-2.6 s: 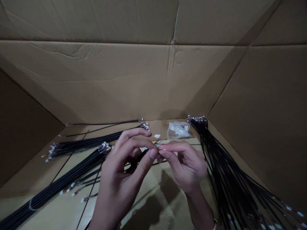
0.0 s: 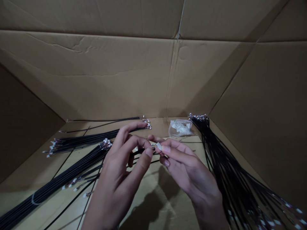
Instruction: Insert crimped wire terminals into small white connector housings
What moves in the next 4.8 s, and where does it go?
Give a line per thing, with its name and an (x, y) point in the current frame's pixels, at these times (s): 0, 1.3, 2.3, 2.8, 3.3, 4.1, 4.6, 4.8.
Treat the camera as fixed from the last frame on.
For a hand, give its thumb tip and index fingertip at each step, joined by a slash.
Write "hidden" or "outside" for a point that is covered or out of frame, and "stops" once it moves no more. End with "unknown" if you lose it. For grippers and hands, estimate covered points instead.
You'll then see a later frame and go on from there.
small white connector housing: (159, 146) (162, 146) (155, 140) (162, 139) (164, 137) (164, 136) (162, 134) (167, 137)
black cable with colored wire ends: (136, 153) (139, 152) (132, 150) (133, 163) (139, 161) stops
left hand: (152, 146)/(154, 157) (153, 144)/(157, 150) (153, 136)/(153, 146) (149, 147)/(163, 156) (160, 147)/(163, 158) (166, 148)/(165, 158) (164, 144)/(163, 154) (169, 147)/(169, 157)
right hand: (157, 146)/(162, 148) (163, 146)/(161, 154) (163, 152)/(159, 147) (166, 147)/(166, 153) (164, 155)/(169, 142) (165, 148)/(168, 153) (165, 147)/(167, 141) (166, 144)/(168, 141)

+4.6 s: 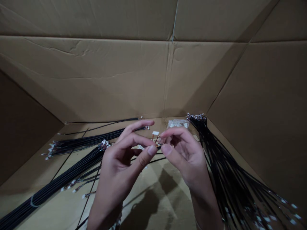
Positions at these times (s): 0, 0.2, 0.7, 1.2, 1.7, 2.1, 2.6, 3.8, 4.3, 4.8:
small white connector housing: (155, 133) (161, 136) (160, 136) (161, 151) (157, 154) (155, 155) (155, 155) (154, 155) (152, 155) (151, 155)
black cable with colored wire ends: (134, 160) (136, 159) (134, 157) (135, 159) (132, 159) (130, 160) (128, 160) (128, 160) (126, 161) (125, 160)
left hand: (158, 143)/(157, 153) (162, 145)/(162, 155) (158, 144)/(159, 156) (152, 153)/(154, 165) (149, 153)/(148, 164) (155, 156)/(145, 160) (147, 152)/(147, 160) (147, 155)/(147, 163) (143, 155)/(145, 164) (145, 154)/(145, 163)
right hand: (159, 146)/(160, 140) (160, 143)/(162, 140) (167, 138)/(162, 150) (158, 140)/(155, 163) (153, 142)/(155, 167) (151, 144)/(153, 169) (151, 145)/(153, 169) (150, 145)/(153, 166) stops

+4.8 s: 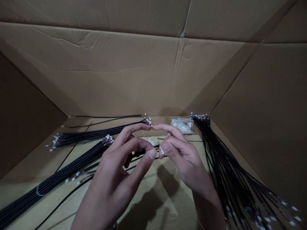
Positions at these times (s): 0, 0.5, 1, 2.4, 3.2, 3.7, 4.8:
small white connector housing: (162, 151) (162, 149) (166, 147) (161, 131) (164, 129) (163, 130) (174, 138)
black cable with colored wire ends: (137, 155) (138, 152) (139, 154) (142, 144) (146, 155) (146, 156) (151, 159)
left hand: (158, 149)/(157, 159) (157, 145)/(163, 148) (159, 147)/(162, 153) (163, 133)/(162, 138) (167, 142)/(168, 146) (166, 142)/(169, 147) (172, 150)/(174, 158)
right hand: (159, 141)/(161, 162) (163, 140)/(160, 157) (163, 147)/(160, 153) (170, 139)/(168, 143) (171, 143)/(172, 146) (168, 144)/(170, 145) (175, 142)/(177, 142)

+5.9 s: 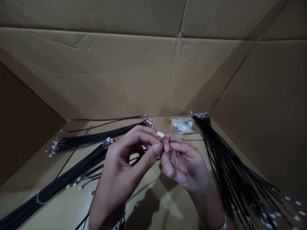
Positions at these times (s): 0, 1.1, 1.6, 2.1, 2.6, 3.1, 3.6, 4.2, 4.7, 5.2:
small white connector housing: (160, 134) (165, 145) (165, 145) (165, 146) (165, 146) (166, 146) (167, 143) (167, 143) (169, 141) (168, 135)
black cable with colored wire ends: (136, 158) (141, 150) (141, 150) (141, 150) (141, 151) (142, 151) (144, 149) stops
left hand: (162, 144)/(164, 153) (159, 144)/(160, 155) (160, 143)/(161, 154) (159, 143)/(159, 154) (157, 146)/(160, 155) (159, 146)/(162, 154) (156, 145)/(163, 153) (160, 143)/(165, 149) (164, 142)/(166, 147) (166, 137)/(167, 141)
right hand: (169, 142)/(167, 150) (163, 143)/(161, 157) (164, 142)/(159, 155) (162, 144)/(159, 156) (160, 143)/(159, 160) (162, 144)/(162, 164) (164, 141)/(164, 162) (164, 140)/(163, 158) (177, 136)/(173, 155) (172, 142)/(172, 144)

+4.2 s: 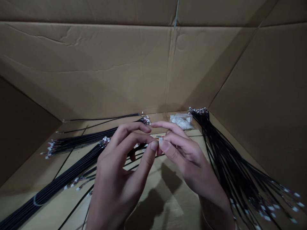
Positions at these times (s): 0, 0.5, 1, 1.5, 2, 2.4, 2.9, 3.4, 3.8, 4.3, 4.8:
small white connector housing: (161, 141) (162, 139) (160, 133) (159, 125) (169, 132) (171, 136) (169, 134) (167, 136) (171, 138) (170, 141) (167, 142)
black cable with colored wire ends: (136, 149) (136, 151) (137, 149) (139, 158) (143, 157) (146, 156) (139, 150) (138, 153) (141, 157) (141, 158) (138, 159)
left hand: (153, 142)/(158, 148) (157, 140)/(159, 146) (159, 135)/(160, 139) (157, 137)/(168, 143) (160, 143)/(169, 147) (169, 146)/(169, 153) (161, 137)/(160, 152) (166, 141)/(164, 150) (162, 141)/(165, 150) (162, 145)/(163, 155) (161, 145)/(161, 160)
right hand: (156, 138)/(156, 158) (170, 133)/(167, 154) (166, 140)/(165, 142) (168, 141)/(166, 149) (174, 144)/(173, 155) (163, 142)/(167, 141) (162, 138)/(168, 138) (163, 137)/(167, 146) (167, 135)/(174, 152) (166, 137)/(175, 153) (162, 139)/(171, 153)

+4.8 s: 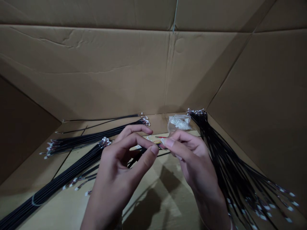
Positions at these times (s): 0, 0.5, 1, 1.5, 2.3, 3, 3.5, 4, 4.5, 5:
small white connector housing: (164, 141) (159, 139) (158, 138) (162, 136) (142, 123) (152, 126) (150, 123) (145, 122) (146, 121) (152, 123)
black cable with colored wire ends: (136, 157) (131, 155) (131, 154) (132, 153) (129, 149) (138, 148) (137, 148) (132, 147) (131, 146) (134, 147)
left hand: (158, 144)/(158, 158) (151, 140)/(152, 149) (150, 142)/(155, 145) (155, 137)/(158, 135) (145, 127)/(146, 129) (150, 132)/(154, 131) (150, 129)/(151, 129) (147, 128)/(148, 130) (148, 126)/(147, 130) (152, 130)/(145, 129)
right hand: (160, 138)/(167, 152) (156, 138)/(160, 152) (157, 140)/(156, 153) (162, 136)/(161, 147) (162, 132)/(162, 136) (162, 133)/(161, 140) (160, 134)/(163, 141) (158, 133)/(162, 139) (152, 134)/(153, 141) (157, 136)/(157, 137)

